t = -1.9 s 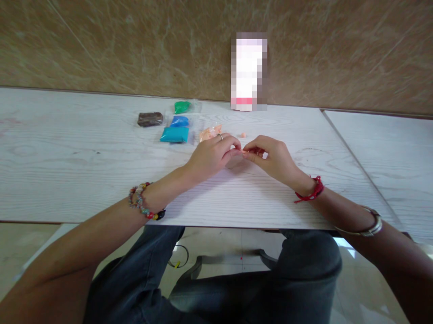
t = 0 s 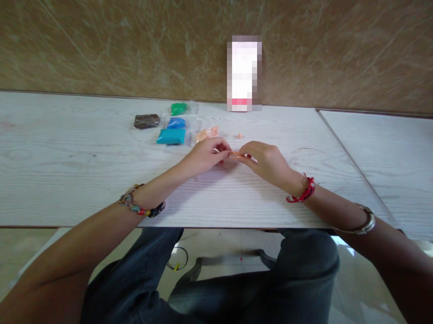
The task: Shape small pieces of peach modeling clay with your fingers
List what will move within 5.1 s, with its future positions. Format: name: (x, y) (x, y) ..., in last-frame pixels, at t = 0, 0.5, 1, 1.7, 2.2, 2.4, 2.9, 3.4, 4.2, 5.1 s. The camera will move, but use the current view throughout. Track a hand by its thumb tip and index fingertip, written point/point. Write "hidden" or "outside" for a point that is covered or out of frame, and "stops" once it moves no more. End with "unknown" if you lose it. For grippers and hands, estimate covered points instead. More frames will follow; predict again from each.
right hand: (238, 158)/(238, 160) (239, 154)/(239, 157) (237, 154)/(237, 148) (238, 154)/(238, 156) (239, 155)/(235, 155) (238, 154)/(236, 157) (238, 152)/(235, 154) (239, 155)/(236, 158) (239, 153)/(237, 156) (241, 159)/(239, 161)

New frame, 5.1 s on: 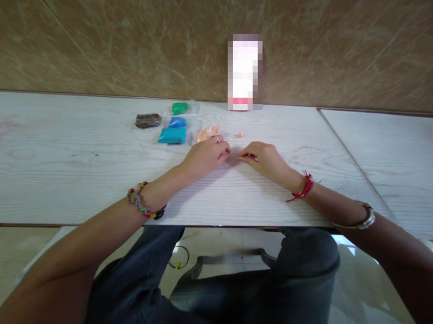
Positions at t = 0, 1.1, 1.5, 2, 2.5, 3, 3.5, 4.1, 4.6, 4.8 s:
small piece of peach modeling clay: (239, 159) (239, 160) (239, 159) (240, 157) (241, 156) (232, 157) (233, 158) (232, 162) (228, 165) (226, 164)
left hand: (230, 154)/(228, 155) (227, 150)/(223, 152) (227, 150)/(223, 154) (228, 152)/(222, 153) (231, 157)/(232, 155) (228, 155)/(231, 155) (230, 159)/(227, 162) (227, 163)/(228, 166) (225, 156)/(221, 160) (222, 145)/(216, 151)
right hand: (242, 158)/(240, 160) (244, 176)/(238, 160) (243, 176)/(235, 163) (244, 174)/(233, 161) (245, 158)/(239, 153) (235, 160)/(233, 162) (235, 160)/(236, 163) (235, 168)/(235, 166) (233, 177)/(229, 165) (232, 176)/(228, 165)

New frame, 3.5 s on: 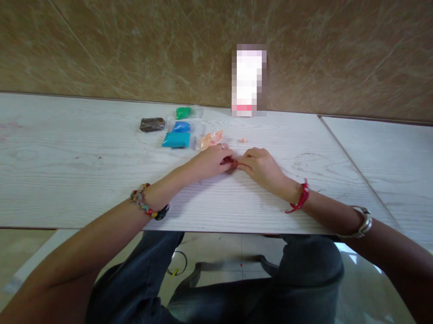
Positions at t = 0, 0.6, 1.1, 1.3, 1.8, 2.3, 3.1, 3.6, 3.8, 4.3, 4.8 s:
small piece of peach modeling clay: (236, 163) (235, 167) (231, 169) (229, 168) (234, 174) (231, 174) (226, 176) (232, 171) (235, 169) (232, 171) (240, 157)
left hand: (233, 164)/(230, 167) (230, 167)/(231, 170) (229, 161)/(224, 164) (225, 149)/(219, 156) (226, 152)/(220, 158) (226, 153)/(221, 159) (215, 141)/(211, 149) (217, 143)/(213, 151) (221, 150)/(217, 157) (229, 170)/(226, 169) (236, 157)/(233, 158)
right hand: (238, 165)/(238, 168) (238, 173)/(237, 170) (236, 182)/(232, 170) (235, 181)/(231, 170) (239, 191)/(230, 171) (233, 192)/(225, 171) (232, 193)/(220, 174) (231, 192)/(217, 175) (244, 179)/(228, 166) (237, 168)/(234, 171) (242, 159)/(241, 154)

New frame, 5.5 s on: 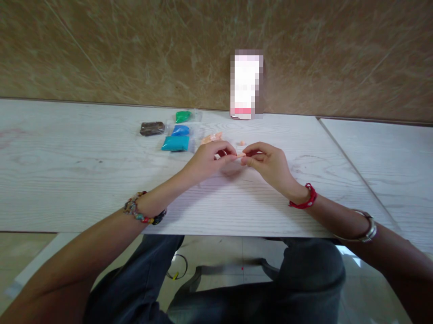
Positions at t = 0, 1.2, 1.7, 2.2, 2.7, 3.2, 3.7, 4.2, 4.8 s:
small piece of peach modeling clay: (239, 157) (241, 163) (243, 168) hidden hidden hidden hidden hidden (240, 167)
left hand: (238, 157)/(236, 159) (234, 160)/(231, 167) (223, 158)/(221, 163) (224, 157)/(223, 161) (223, 158)/(223, 159) (223, 158)/(223, 158) (223, 158)/(223, 157) (222, 158)/(223, 157) (237, 171)/(232, 169)
right hand: (241, 160)/(241, 154) (241, 164)/(239, 165) (245, 169)/(242, 172) (236, 186)/(232, 164) (240, 186)/(232, 167) (238, 189)/(231, 167) (236, 189)/(228, 167) (237, 187)/(227, 166) (242, 167)/(239, 166)

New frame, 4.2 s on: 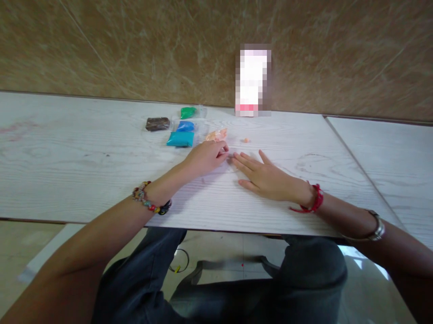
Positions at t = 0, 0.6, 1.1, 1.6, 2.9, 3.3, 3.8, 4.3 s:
small piece of peach modeling clay: hidden (244, 164) (243, 163) (245, 155) (243, 163) (241, 167) (238, 170) (238, 169)
left hand: (227, 155)/(227, 154) (242, 168)/(236, 166) (240, 162)/(236, 165) (244, 155)/(242, 157) (239, 165)/(238, 166) (236, 168)/(235, 169) (229, 155)/(225, 157) (229, 155)/(225, 158)
right hand: (241, 184)/(231, 163) (246, 164)/(243, 163) (246, 164)/(242, 165) (244, 159)/(243, 158) (243, 167)/(242, 168) (242, 168)/(243, 171) (240, 172)/(239, 173) (238, 171)/(235, 167)

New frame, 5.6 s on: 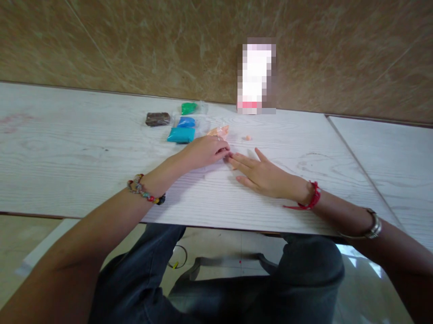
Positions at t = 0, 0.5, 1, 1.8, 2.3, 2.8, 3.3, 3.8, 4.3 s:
small piece of peach modeling clay: (233, 167) (236, 167) (241, 166) (245, 164) (243, 163) (244, 164) (245, 168) (245, 170) (246, 173)
left hand: (229, 152)/(227, 155) (224, 148)/(221, 151) (236, 166)/(231, 166) (240, 167)/(233, 169) (241, 168)/(235, 169) (240, 168)/(233, 169) (241, 170)/(237, 169) (238, 167)/(233, 167) (234, 156)/(228, 159)
right hand: (240, 183)/(228, 166) (241, 180)/(229, 160) (241, 167)/(239, 168) (244, 166)/(244, 166) (246, 162)/(244, 165) (249, 160)/(246, 164) (248, 167)/(243, 164) (247, 170)/(246, 173) (245, 172)/(246, 174)

